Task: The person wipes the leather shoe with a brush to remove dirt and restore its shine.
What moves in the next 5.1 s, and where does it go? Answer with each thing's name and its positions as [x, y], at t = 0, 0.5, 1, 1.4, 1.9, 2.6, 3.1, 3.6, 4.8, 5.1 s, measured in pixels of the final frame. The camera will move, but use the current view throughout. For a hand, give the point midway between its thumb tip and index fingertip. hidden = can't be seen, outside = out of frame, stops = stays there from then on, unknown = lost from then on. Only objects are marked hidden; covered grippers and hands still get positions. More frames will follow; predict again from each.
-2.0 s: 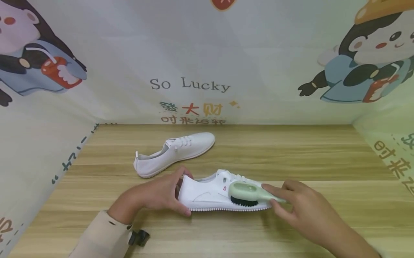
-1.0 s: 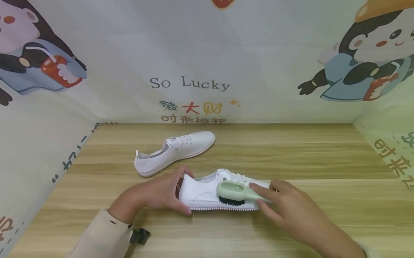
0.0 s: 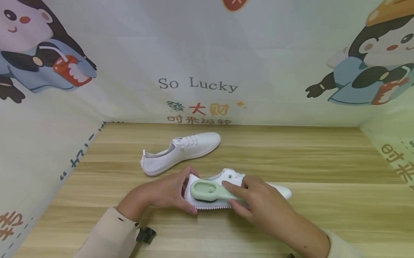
white leather shoe: [228, 178] [230, 178] [224, 193] [229, 191] [228, 185] [230, 192] [230, 193] [229, 197] stops
light green shoe brush: [215, 191] [233, 192] [253, 196] [266, 190] [278, 184] [280, 185] [281, 185] [276, 191] [277, 197] [275, 190]
left hand: [194, 190] [194, 190] [194, 190] [193, 186] [192, 182] [195, 188] [195, 195] [194, 197] stops
right hand: [220, 188] [236, 188] [257, 192] [271, 189] [277, 187] [279, 187] [279, 187] [271, 190] [272, 196] [269, 190]

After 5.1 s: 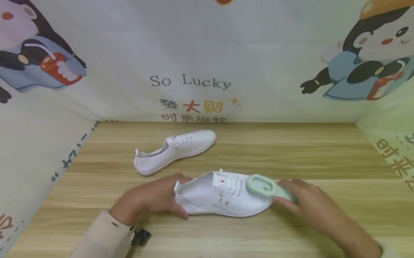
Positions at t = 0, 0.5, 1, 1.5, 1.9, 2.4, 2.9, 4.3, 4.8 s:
light green shoe brush: [270, 188] [280, 184] [281, 195] [271, 195] [271, 189] [279, 187] [280, 197] [275, 188] [283, 190]
right hand: [264, 188] [272, 185] [275, 197] [265, 197] [265, 190] [271, 188] [273, 200] [269, 190] [275, 191]

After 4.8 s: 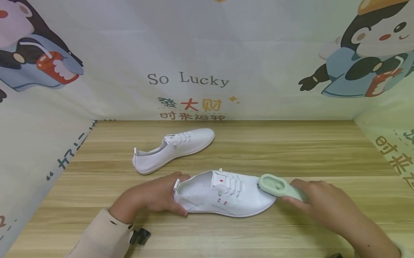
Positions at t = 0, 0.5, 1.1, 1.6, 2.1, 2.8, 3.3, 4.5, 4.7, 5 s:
light green shoe brush: [281, 188] [281, 194] [271, 198] [268, 185] [277, 186] [271, 197] [272, 191] [270, 197] [272, 193] [277, 191]
right hand: [274, 188] [275, 197] [267, 199] [266, 185] [271, 191] [268, 203] [268, 198] [266, 204] [266, 199] [272, 198]

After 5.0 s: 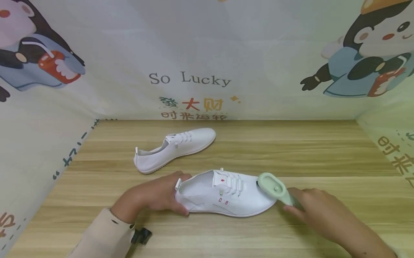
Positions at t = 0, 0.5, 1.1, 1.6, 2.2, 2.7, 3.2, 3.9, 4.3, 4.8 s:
light green shoe brush: [279, 191] [281, 197] [272, 197] [278, 191] [280, 197] [274, 202] [274, 193] [280, 192] [283, 197] [280, 202]
right hand: [274, 198] [277, 208] [269, 205] [273, 200] [276, 208] [271, 211] [268, 201] [277, 203] [280, 209] [279, 213]

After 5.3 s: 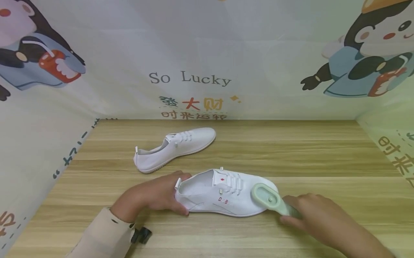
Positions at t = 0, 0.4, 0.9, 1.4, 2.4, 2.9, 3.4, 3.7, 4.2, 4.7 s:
light green shoe brush: [274, 201] [272, 195] [274, 193] [278, 194] [271, 201] [275, 190] [280, 194] [280, 197] [273, 208] [269, 198]
right hand: [272, 211] [268, 205] [269, 204] [274, 205] [268, 210] [270, 202] [278, 205] [277, 209] [271, 218] [266, 205]

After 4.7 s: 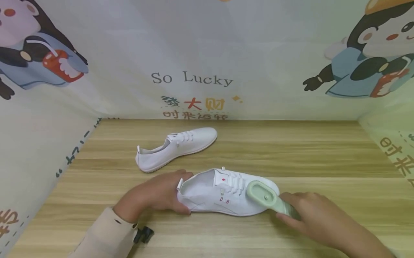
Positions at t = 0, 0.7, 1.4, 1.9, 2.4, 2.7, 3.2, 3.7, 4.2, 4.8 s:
white leather shoe: [226, 193] [229, 180] [232, 182] [233, 183] [234, 187] [234, 191] [234, 192] [232, 193] [231, 196] [224, 199]
light green shoe brush: [270, 199] [276, 181] [281, 173] [285, 174] [283, 175] [281, 180] [280, 183] [280, 185] [271, 187] [252, 190]
left hand: [190, 194] [191, 183] [200, 177] [201, 178] [199, 178] [197, 173] [198, 173] [200, 173] [198, 174] [196, 174]
right hand: [267, 205] [271, 187] [276, 175] [278, 173] [278, 175] [276, 180] [275, 183] [275, 185] [267, 185] [249, 186]

